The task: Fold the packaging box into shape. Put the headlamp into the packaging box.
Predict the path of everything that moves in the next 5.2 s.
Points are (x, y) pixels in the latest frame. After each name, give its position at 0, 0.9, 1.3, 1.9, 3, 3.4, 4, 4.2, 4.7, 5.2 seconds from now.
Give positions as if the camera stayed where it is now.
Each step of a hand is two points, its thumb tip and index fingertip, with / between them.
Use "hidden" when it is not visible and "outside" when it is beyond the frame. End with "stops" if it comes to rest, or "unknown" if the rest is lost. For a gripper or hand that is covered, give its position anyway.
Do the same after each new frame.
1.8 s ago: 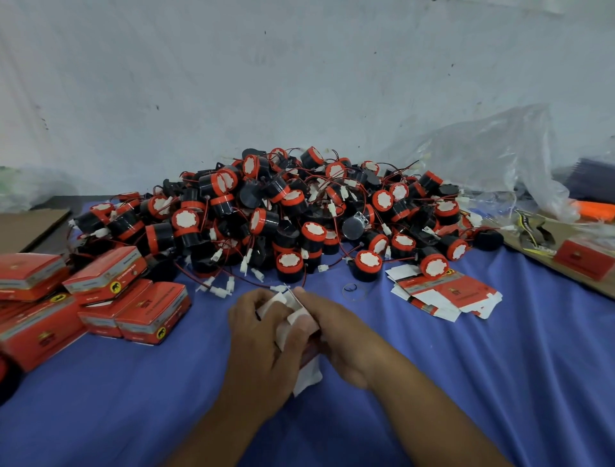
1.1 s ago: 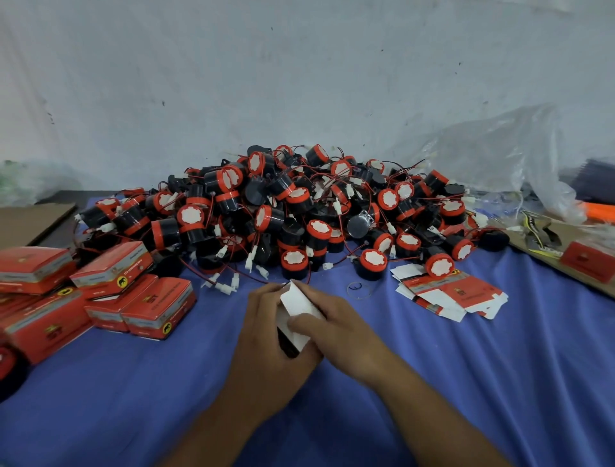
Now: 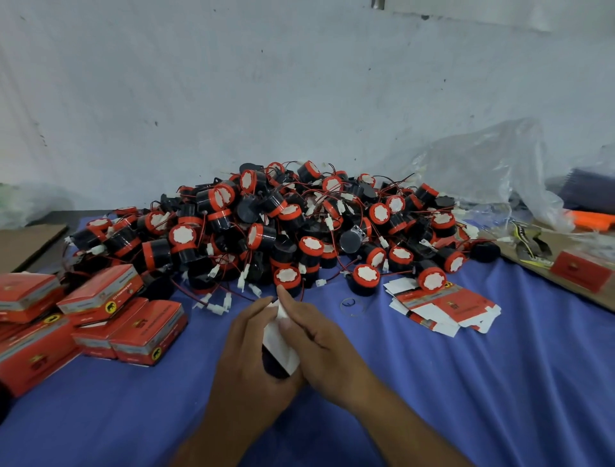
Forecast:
red cardboard packaging box: (282, 342) (293, 340) (298, 325) (296, 329) (291, 339) (290, 331) (291, 332) (289, 332) (288, 326) (298, 332)
black and red headlamp: (364, 279) (364, 279) (364, 279) (363, 278) (301, 313) (299, 308) (304, 320) stops
left hand: (310, 363)/(277, 307) (293, 361)/(281, 325) (293, 338)/(280, 325) (285, 340)/(278, 320) (273, 325)/(286, 306) (286, 315)/(286, 328) (281, 332)/(285, 345) (269, 324)/(274, 319) (273, 321)/(269, 295) (279, 322)/(282, 308)
right hand: (282, 318)/(277, 284) (294, 361)/(283, 302) (303, 341)/(321, 317) (352, 295)/(367, 268) (308, 327)/(290, 307) (294, 321)/(293, 304) (302, 309)/(300, 306) (292, 315)/(285, 313) (272, 338)/(280, 335) (337, 295)/(332, 294)

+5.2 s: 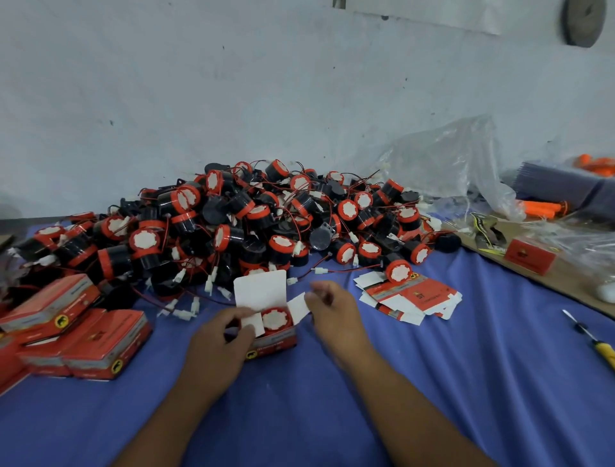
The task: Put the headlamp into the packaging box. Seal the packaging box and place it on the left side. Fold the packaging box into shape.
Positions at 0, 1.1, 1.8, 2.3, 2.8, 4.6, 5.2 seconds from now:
red cardboard packaging box: (269, 332) (263, 337) (267, 330) (95, 270) hidden (16, 298) (16, 298)
red cardboard packaging box: (417, 293) (417, 293) (417, 293) (417, 293) (387, 277) (256, 340) (297, 312)
left hand: (249, 324)/(252, 309) (252, 327)/(259, 307) (256, 347)/(255, 303) (103, 291)/(95, 272) (72, 273)/(61, 279) (260, 301)/(276, 294) (296, 311)/(315, 312)
right hand: (308, 293)/(303, 292) (269, 325)/(263, 306) (263, 351)/(255, 304) (363, 294)/(372, 276) (407, 302)/(404, 291) (260, 344)/(274, 293) (297, 296)/(290, 277)

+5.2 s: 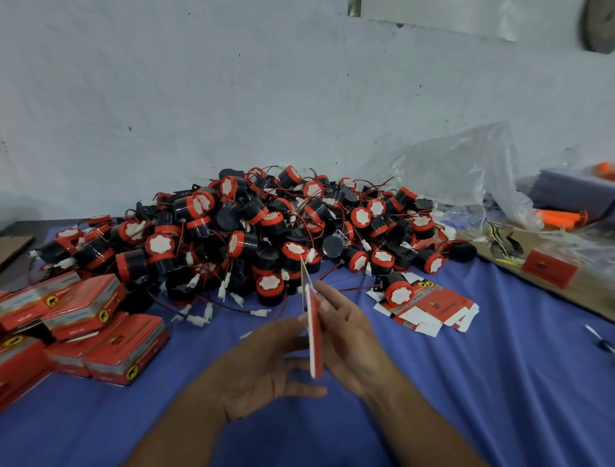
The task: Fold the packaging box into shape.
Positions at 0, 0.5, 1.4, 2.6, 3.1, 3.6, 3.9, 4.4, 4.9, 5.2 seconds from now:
red cardboard packaging box: (312, 323) (302, 323) (310, 340) (304, 352) (293, 358) (303, 360) (290, 333) (294, 330) stops
left hand: (314, 322)/(330, 323) (285, 330)/(290, 290) (306, 316)/(318, 317) (295, 327)/(311, 318) (308, 340)/(297, 312) (316, 357)/(308, 325) (309, 344)/(280, 301) (313, 343)/(273, 296) (316, 342)/(279, 295) (316, 343)/(285, 295)
right hand: (312, 306)/(304, 286) (319, 291)/(313, 288) (324, 292)/(304, 296) (312, 306)/(308, 311) (300, 311)/(301, 301) (290, 328)/(290, 309) (288, 326)/(287, 289) (294, 317)/(290, 286) (299, 309)/(295, 278) (303, 305)/(292, 279)

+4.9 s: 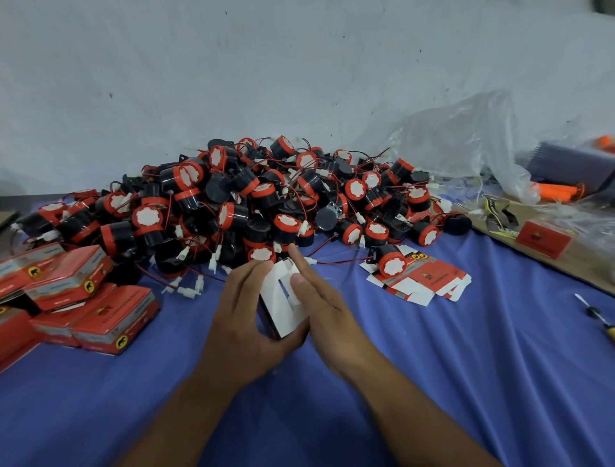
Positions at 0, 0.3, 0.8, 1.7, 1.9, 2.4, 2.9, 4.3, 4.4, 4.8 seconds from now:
red cardboard packaging box: (284, 299) (286, 299) (282, 298) (286, 290) (291, 291) (290, 307) (275, 292) (283, 313) stops
left hand: (306, 310)/(268, 264) (307, 311)/(275, 264) (302, 314)/(289, 258) (309, 300)/(295, 256) (281, 274)/(291, 254) (277, 293)/(283, 276) (260, 298)/(266, 270) (267, 307)/(266, 276) (267, 307)/(260, 294) (262, 305)/(262, 311)
right hand: (289, 278)/(285, 247) (292, 273)/(281, 248) (289, 280)/(284, 251) (293, 283)/(287, 259) (294, 277)/(290, 254) (282, 300)/(298, 275) (285, 290)/(297, 277) (285, 311)/(273, 281) stops

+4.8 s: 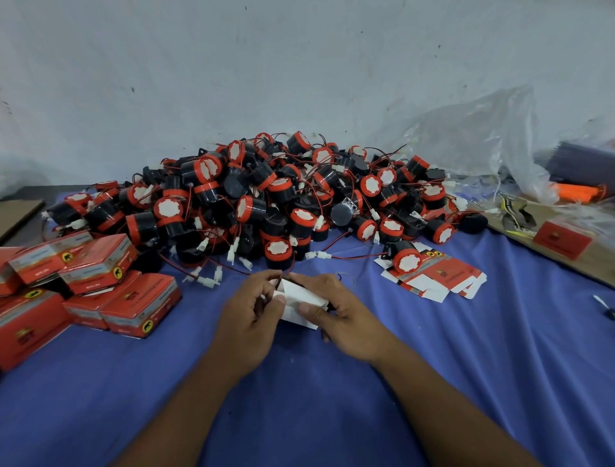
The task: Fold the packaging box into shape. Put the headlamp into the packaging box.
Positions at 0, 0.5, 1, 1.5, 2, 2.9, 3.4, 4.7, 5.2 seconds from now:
red cardboard packaging box: (298, 303) (293, 306) (292, 313) (290, 313) (285, 290) (284, 297) (270, 299) (277, 305) (274, 299)
black and red headlamp: (405, 258) (405, 258) (405, 258) (405, 258) (405, 258) (389, 228) (279, 278) (278, 304) (276, 291)
left hand: (282, 295)/(282, 300) (283, 300)/(276, 272) (281, 323)/(281, 288) (285, 329)/(282, 294) (271, 312)/(261, 283) (275, 310)/(262, 277) (274, 307)/(263, 278) (286, 324)/(268, 269) (288, 321)/(277, 270)
right hand: (301, 302)/(291, 271) (303, 300)/(287, 276) (293, 320)/(292, 277) (305, 322)/(290, 281) (305, 312)/(317, 281) (369, 240)/(396, 217) (268, 286)/(282, 260) (267, 311)/(263, 289) (270, 293)/(284, 277)

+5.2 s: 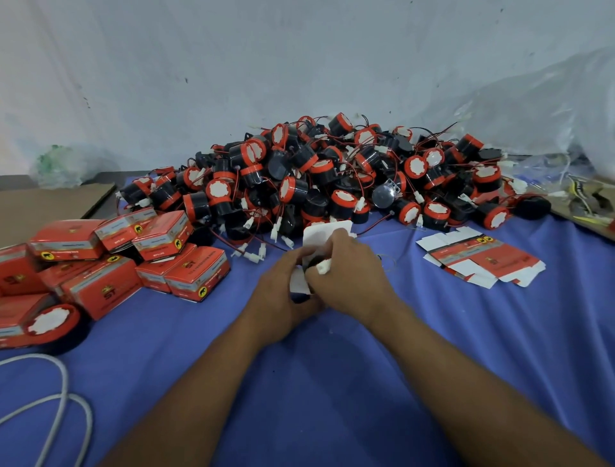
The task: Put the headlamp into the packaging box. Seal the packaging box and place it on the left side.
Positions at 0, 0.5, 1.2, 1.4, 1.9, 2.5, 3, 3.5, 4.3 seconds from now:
red cardboard packaging box: (315, 272) (315, 275) (322, 279) (324, 280) (328, 284) (326, 280) (323, 280) (319, 283) (315, 287)
black and red headlamp: (318, 264) (317, 268) (316, 274) (318, 277) (321, 280) (318, 271) hidden hidden hidden
left hand: (328, 294)/(318, 245) (323, 287)/(321, 262) (322, 287)/(317, 266) (323, 292)/(319, 269) (325, 294)/(324, 270) (322, 283)/(287, 244) (313, 274)/(322, 266) (307, 271)/(310, 251) (303, 272)/(309, 261)
right hand: (311, 267)/(325, 253) (303, 272)/(319, 267) (338, 248)/(331, 245) (343, 259)/(332, 265) (330, 265)/(338, 263) (341, 265)/(345, 286) (325, 257)/(333, 252) (325, 270)/(329, 244) (324, 275)/(316, 263)

